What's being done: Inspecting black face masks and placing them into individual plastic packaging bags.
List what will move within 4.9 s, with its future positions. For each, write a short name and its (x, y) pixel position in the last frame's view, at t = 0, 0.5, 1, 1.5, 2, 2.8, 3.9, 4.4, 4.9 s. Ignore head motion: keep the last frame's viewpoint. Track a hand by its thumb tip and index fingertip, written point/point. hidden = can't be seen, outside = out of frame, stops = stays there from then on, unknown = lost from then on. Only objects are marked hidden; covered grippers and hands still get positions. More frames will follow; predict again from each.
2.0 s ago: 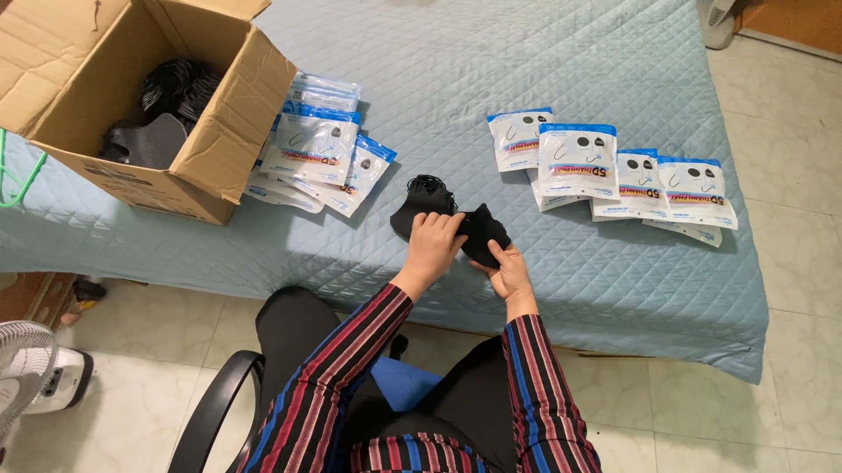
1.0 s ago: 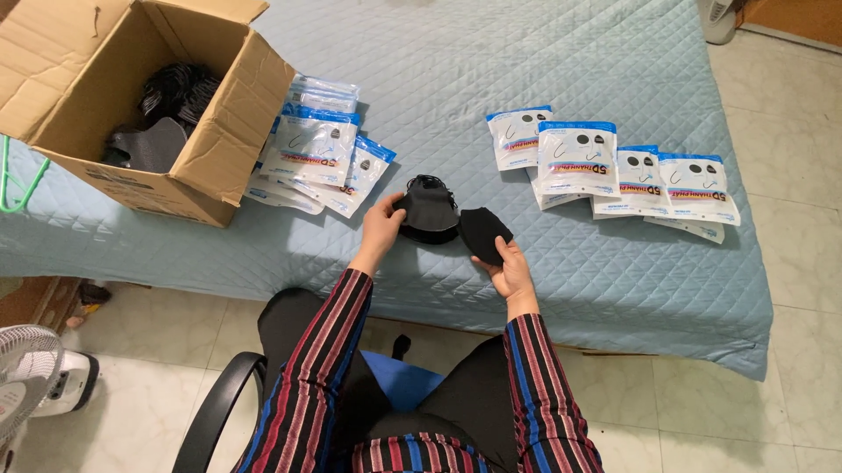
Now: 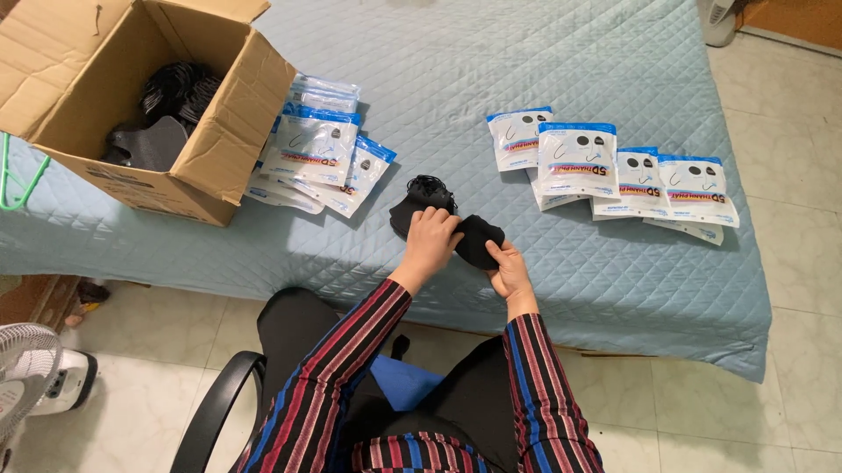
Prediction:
left hand: (461, 235)/(457, 223) (455, 227)/(456, 225) (454, 235)/(458, 227) (450, 238)/(462, 225) (447, 236)/(459, 221) (402, 208)/(408, 192) (396, 214)/(390, 196) (405, 219)/(400, 200) (398, 210)/(401, 199)

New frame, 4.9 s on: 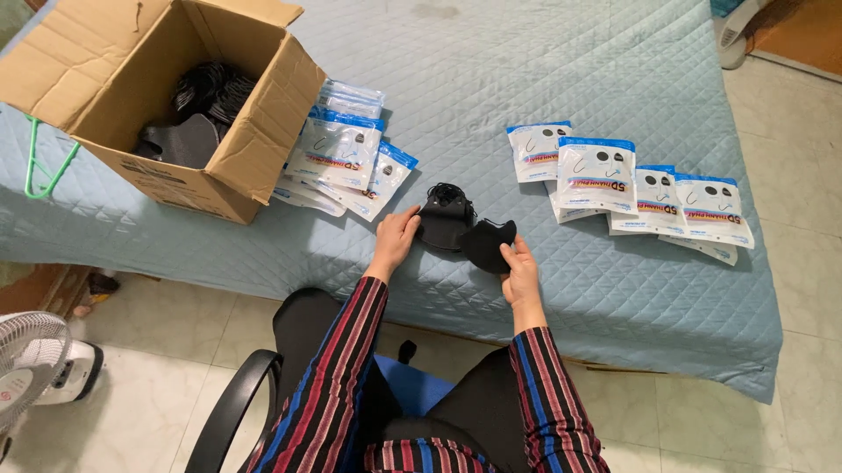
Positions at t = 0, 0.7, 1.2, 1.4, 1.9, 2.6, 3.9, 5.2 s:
stack of black face masks: (445, 219) (441, 222) (440, 226) (440, 226) (445, 220) (440, 241) (411, 372) (386, 300)
left hand: (418, 216)/(420, 205) (427, 225)/(418, 208) (425, 233)/(415, 209) (425, 235)/(415, 209) (441, 233)/(415, 209) (441, 257)/(427, 228) (409, 388)/(429, 317) (381, 304)/(376, 279)
right hand: (503, 245)/(508, 229) (449, 224)/(476, 194) (424, 366)/(385, 328) (427, 413)/(392, 373) (453, 369)/(467, 255) (446, 264)/(464, 222) (403, 354)/(401, 348) (367, 225)/(364, 209)

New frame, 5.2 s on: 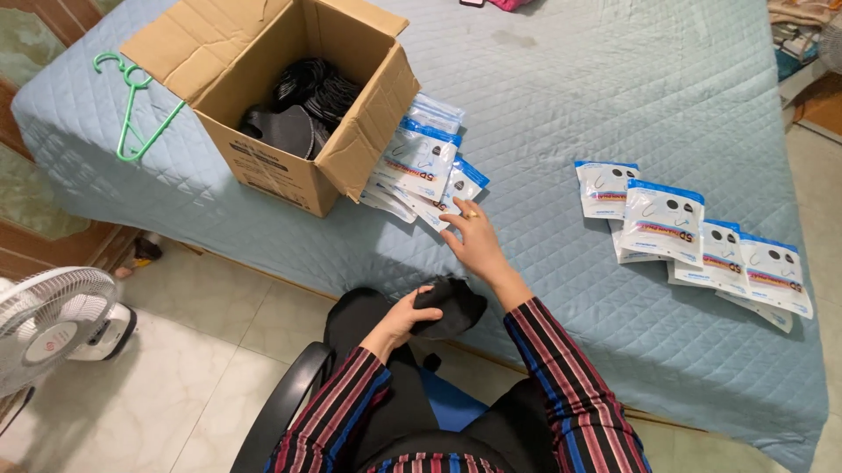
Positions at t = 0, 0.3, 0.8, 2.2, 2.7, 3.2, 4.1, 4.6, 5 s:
stack of black face masks: (450, 310) (443, 309) (447, 309) (511, 372) (503, 367) (521, 371) (520, 348) (497, 331) (502, 327)
white and blue plastic mask bag: (417, 159) (415, 156) (452, 172) (519, 333) (517, 326) (528, 307) (538, 280) (542, 284) (549, 284)
left hand: (445, 313)/(440, 288) (442, 316)/(439, 289) (443, 314)/(442, 290) (483, 379)/(527, 348) (470, 365)/(509, 343) (485, 367)/(519, 350) (513, 353)/(512, 332) (486, 334)/(491, 291) (497, 329)/(496, 290)
right hand: (442, 234)/(441, 218) (421, 214)/(418, 206) (473, 206)/(470, 196) (533, 356)/(537, 359) (519, 347)/(525, 347) (554, 320)/(549, 303) (530, 328)/(539, 305) (534, 326)/(532, 300) (523, 318)/(532, 295)

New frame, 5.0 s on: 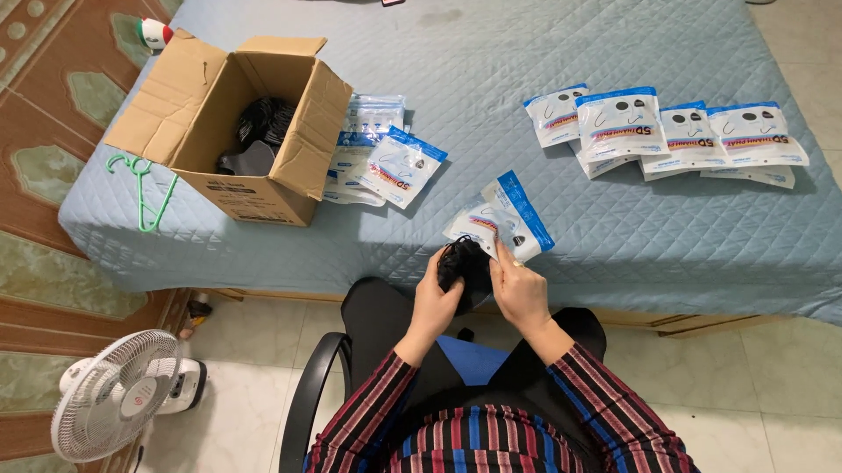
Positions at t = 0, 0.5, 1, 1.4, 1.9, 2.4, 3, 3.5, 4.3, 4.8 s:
stack of black face masks: (464, 273) (467, 283) (455, 276) (445, 267) (455, 263) hidden hidden hidden hidden hidden
white and blue plastic mask bag: (501, 222) (489, 225) (486, 223) (483, 229) (478, 226) (468, 225) (500, 210) (525, 207) (658, 133) (652, 125)
left hand: (459, 276)/(451, 242) (455, 282)/(464, 248) (454, 271)/(439, 240) (440, 261)/(429, 241) (456, 257)/(454, 245) (453, 238)/(449, 232) (467, 240)/(471, 229) (464, 226)/(451, 206) stops
right hand: (493, 262)/(496, 239) (488, 258)/(485, 233) (477, 265)/(471, 243) (468, 271)/(463, 246) (470, 265)/(465, 240) (463, 271)/(465, 250) (502, 233)/(510, 241) (549, 217)/(558, 222) (675, 148)/(689, 158) (669, 128)/(682, 146)

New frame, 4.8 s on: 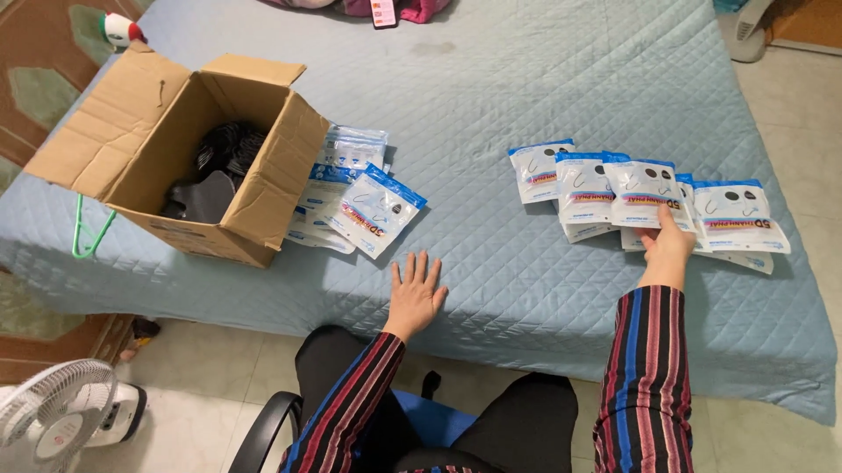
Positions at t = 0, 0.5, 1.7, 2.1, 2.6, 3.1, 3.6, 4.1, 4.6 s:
bundle of black face masks: (201, 197) (201, 197) (201, 197) (201, 197) (231, 207) (255, 214) (240, 217) (203, 213) (169, 147)
left hand: (447, 287)/(439, 260) (449, 287)/(441, 259) (452, 295)/(442, 267) (448, 327)/(448, 298) (229, 185)/(250, 169) (237, 196)/(255, 192) (211, 202)/(233, 196) (173, 211)/(203, 203) (153, 150)/(148, 130)
right hand: (665, 202)/(675, 220) (636, 209)/(653, 208) (456, 262)/(466, 243) (458, 267)/(471, 245) (462, 263)/(475, 242) (467, 262)/(479, 243) (468, 265)/(480, 246) (467, 263)/(479, 243) (464, 260)/(476, 239)

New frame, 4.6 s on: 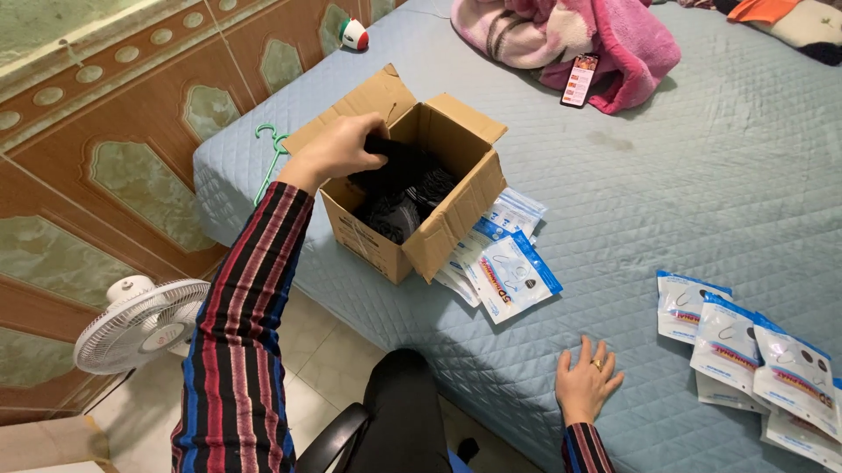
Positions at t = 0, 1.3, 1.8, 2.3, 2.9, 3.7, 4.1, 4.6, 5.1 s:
bundle of black face masks: (392, 163) (539, 409) (541, 436) (529, 450) (532, 448) (549, 457) (534, 467) outside (519, 454)
left hand: (381, 162)/(385, 145) (502, 368)/(508, 364) (536, 414)/(537, 407) (537, 448)/(532, 389) (525, 444)/(530, 414) outside outside/(552, 465) (526, 468)/(537, 436) (491, 404)/(498, 406)
right hand: (567, 353)/(586, 338) (584, 405)/(553, 384) (575, 412)/(550, 395) (530, 453)/(537, 406) (512, 445)/(517, 424) (571, 438)/(538, 424) (533, 458)/(524, 448) outside/(505, 457) (532, 456)/(525, 443)

